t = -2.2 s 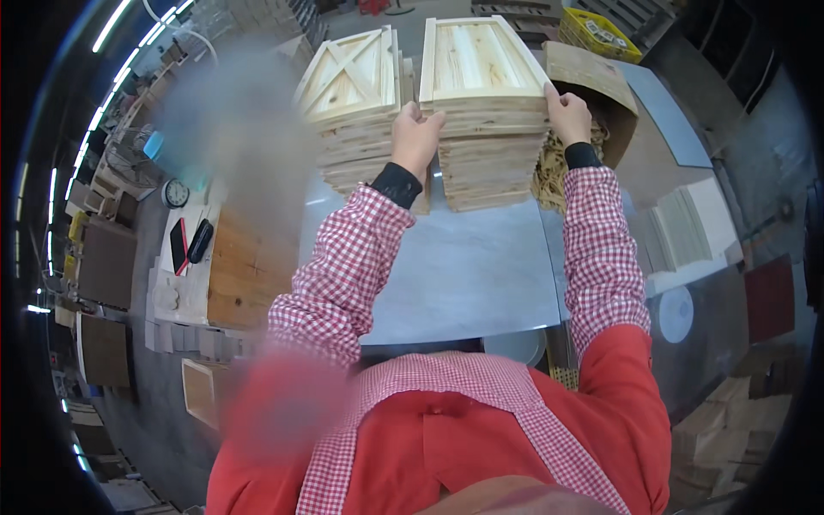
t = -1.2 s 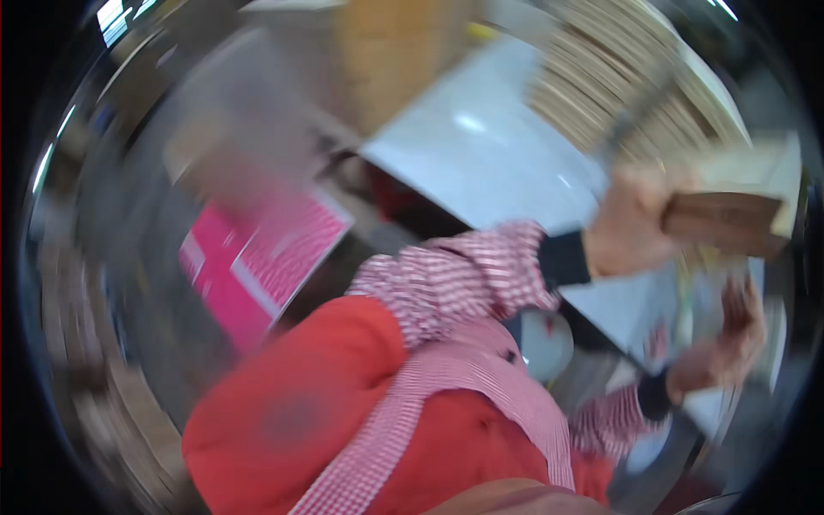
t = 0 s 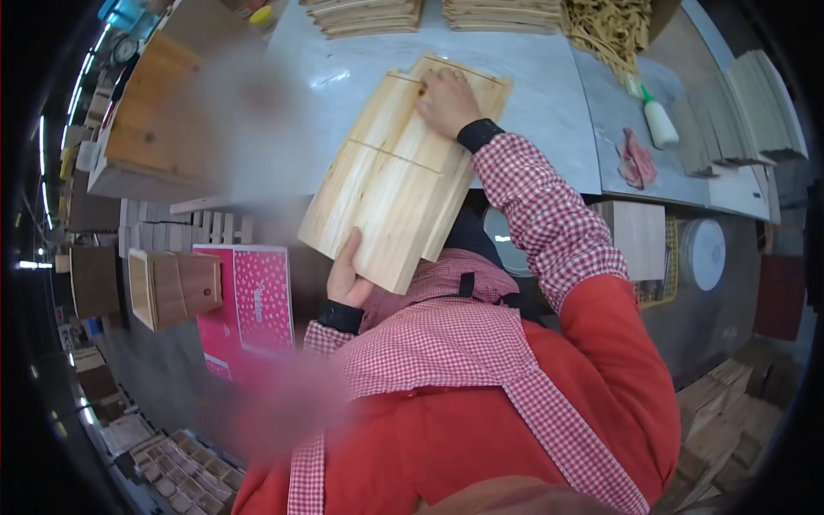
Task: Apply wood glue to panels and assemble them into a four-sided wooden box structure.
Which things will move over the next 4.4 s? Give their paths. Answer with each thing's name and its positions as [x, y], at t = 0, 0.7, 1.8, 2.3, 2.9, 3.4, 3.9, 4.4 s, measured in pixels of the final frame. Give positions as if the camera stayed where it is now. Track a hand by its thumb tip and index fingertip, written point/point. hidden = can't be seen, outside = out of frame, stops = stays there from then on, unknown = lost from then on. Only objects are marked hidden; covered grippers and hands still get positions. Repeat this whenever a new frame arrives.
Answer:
grooved wooden panel: [461, 167] [463, 154] hidden [467, 149] [466, 150] [464, 160] [462, 170] [450, 202]
white glue bottle with green nozzle: [659, 121] [650, 113] [478, 61] [528, 77] [538, 84] [440, 69] [457, 77] [401, 129]
right hand: [419, 100]/[425, 85] [642, 117]/[665, 121] [479, 64]/[499, 46] [531, 84]/[552, 61] [537, 87]/[561, 72] [444, 69]/[469, 52] [466, 82]/[480, 54] [413, 127]/[434, 100]

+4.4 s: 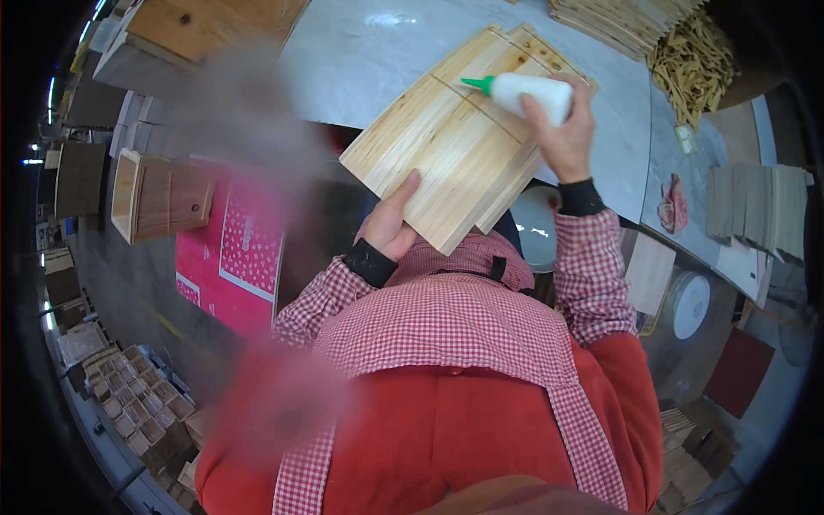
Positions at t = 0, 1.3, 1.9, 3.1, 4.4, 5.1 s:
grooved wooden panel: [444, 135] [443, 125] [438, 109] [344, 74] [301, 89] [301, 89]
grooved wooden panel: [512, 180] [519, 154] [519, 154] [519, 154] [496, 118] [495, 116]
white glue bottle with green nozzle: [528, 95] [627, 128] [592, 153] [593, 142] [636, 151] [622, 152]
left hand: [416, 174]/[421, 166] [397, 162]/[408, 156] [396, 144]/[408, 136] [287, 111]/[304, 111] [444, 154]/[454, 142] [439, 149]/[446, 137]
right hand: [525, 98]/[551, 82] [639, 128]/[640, 132] [606, 148]/[611, 144] [607, 143]/[612, 140] [648, 155]/[644, 155] [637, 147]/[637, 149]

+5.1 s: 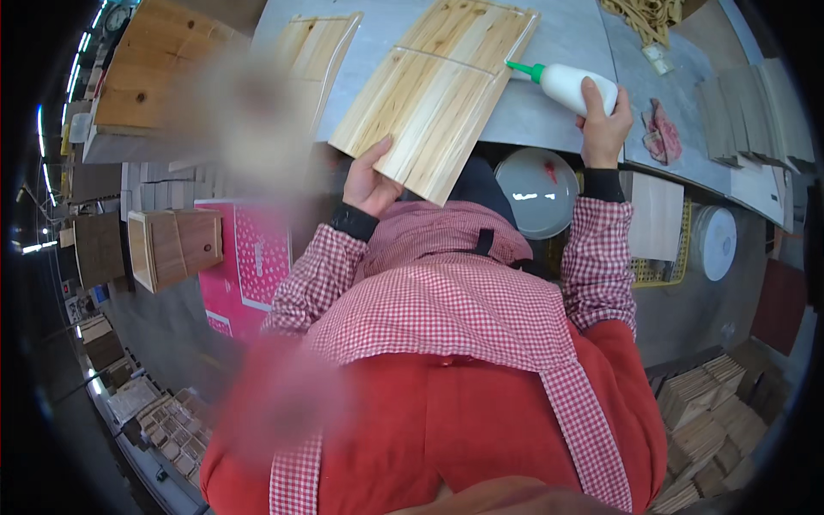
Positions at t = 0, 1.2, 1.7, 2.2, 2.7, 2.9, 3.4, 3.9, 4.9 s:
grooved wooden panel: [435, 93] outside hidden hidden hidden hidden hidden hidden hidden
white glue bottle with green nozzle: [574, 88] [644, 160] [685, 132] [656, 83] stops
left hand: [386, 141]/[397, 127] [257, 85]/[288, 45] unknown
right hand: [589, 77]/[596, 81] [674, 185]/[666, 157] [689, 147]/[703, 158] [647, 79]/[667, 104] [526, 230]/[530, 227] [524, 247]/[531, 246] [547, 142]/[551, 145] [506, 220]/[513, 216] [522, 178]/[532, 181]

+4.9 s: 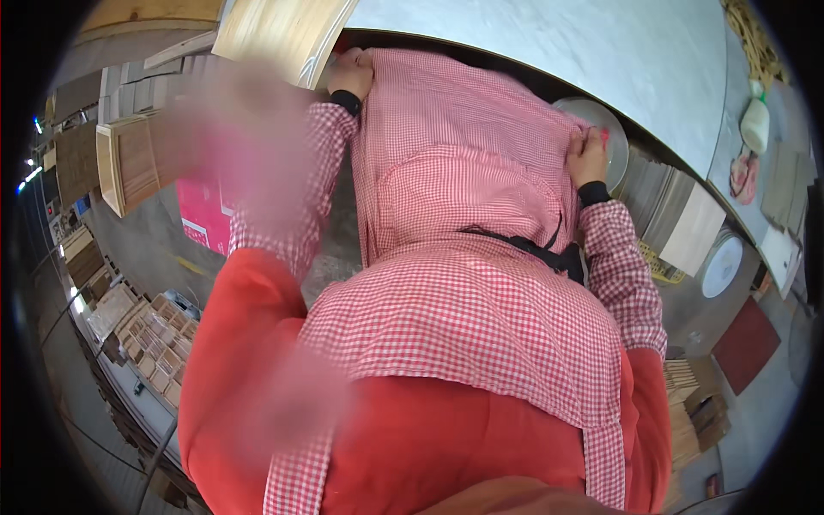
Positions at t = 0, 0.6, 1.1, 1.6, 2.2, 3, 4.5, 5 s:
left hand: [367, 55]/[366, 55] [401, 60]/[388, 61] [364, 183]/[380, 198] [370, 151]/[366, 161] [365, 178]/[364, 184] [360, 90]/[361, 96] unknown
right hand: [575, 130]/[584, 137] [555, 148]/[568, 137] [578, 186]/[579, 197] [580, 193]/[587, 203] [554, 218]/[560, 211] [541, 217]/[543, 215] [623, 153]/[618, 166] [606, 141]/[606, 158]

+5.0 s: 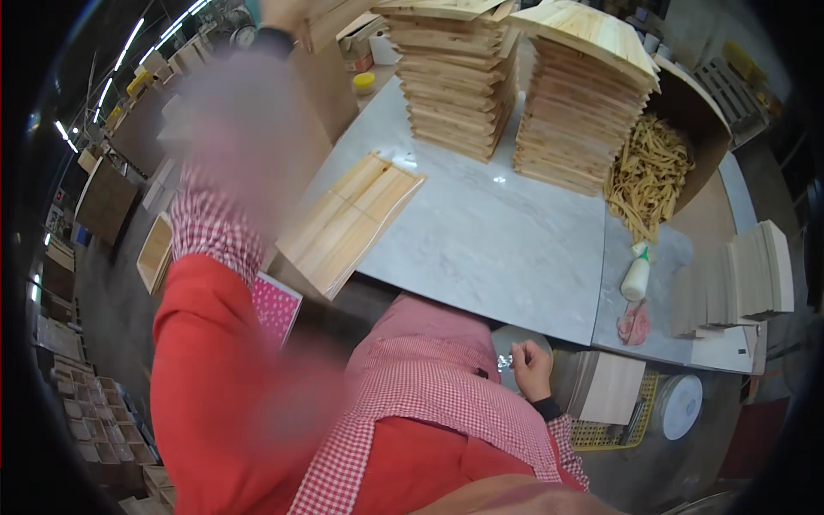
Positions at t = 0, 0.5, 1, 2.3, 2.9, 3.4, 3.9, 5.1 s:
knotty cross-braced wooden panel: [328, 19] [427, 242] [476, 279] [452, 284] [452, 286] [454, 285] [452, 284] [444, 286]
knotty cross-braced wooden panel: [328, 13] [500, 255] [534, 313] [534, 305] [522, 306] [521, 307] [510, 316] [525, 287]
white glue bottle with green nozzle: [636, 277] [636, 277] [636, 277] [646, 278] [570, 226] [592, 252] [549, 231] [492, 250]
left hand: outside [347, 282]/[355, 277] [423, 322]/[427, 320] [405, 328]/[409, 321] [417, 330]/[417, 319] [418, 328]/[421, 321] [422, 327]/[425, 319] [432, 320]/[439, 318]
right hand: [512, 346]/[515, 358] [552, 262]/[555, 258] [542, 230]/[551, 224] [647, 277]/[660, 289] [573, 221]/[593, 224] [590, 250]/[610, 241] [549, 229]/[571, 225] [490, 248]/[515, 240]

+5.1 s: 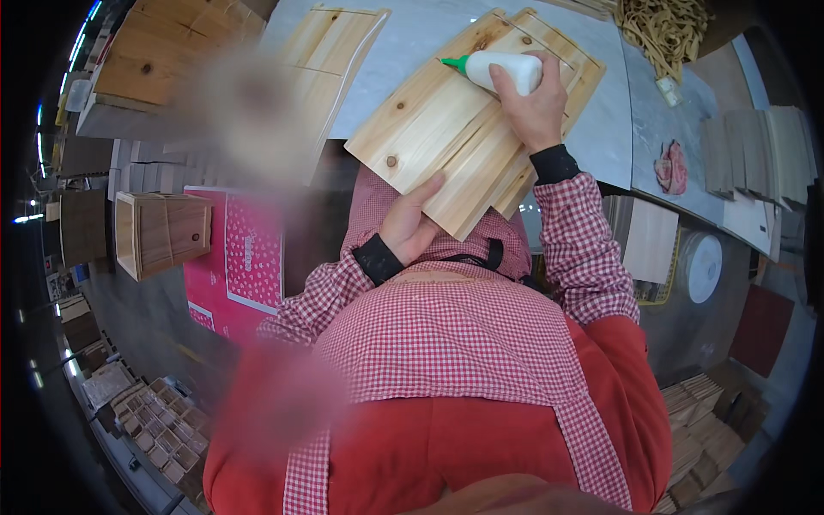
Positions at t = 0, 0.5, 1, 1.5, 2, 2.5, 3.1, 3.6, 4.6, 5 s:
knotty cross-braced wooden panel: [444, 129] [456, 122] [468, 113] [463, 110] [464, 106] [457, 107] [292, 22] hidden hidden hidden
knotty cross-braced wooden panel: [566, 109] [543, 148] [560, 143] [560, 143] [560, 143] [560, 143] [560, 143] [560, 143] [503, 107] [513, 104]
white glue bottle with green nozzle: [500, 72] [584, 143] [634, 126] [626, 104] [588, 166] [553, 213] [623, 193] [615, 149] [605, 124] [625, 154]
left hand: [440, 174]/[446, 170] [438, 171]/[442, 164] [417, 163]/[425, 155] [409, 160]/[418, 154] [421, 137]/[434, 128] [434, 132]/[439, 126] [242, 147]/[265, 113] unknown
right hand: [497, 69]/[527, 57] [584, 142]/[609, 127] [653, 130]/[648, 133] [644, 100]/[643, 111] [608, 162]/[611, 157] [569, 213]/[583, 198] [656, 209]/[646, 182] [641, 154]/[638, 147] [603, 120]/[626, 112] [640, 153]/[645, 154]

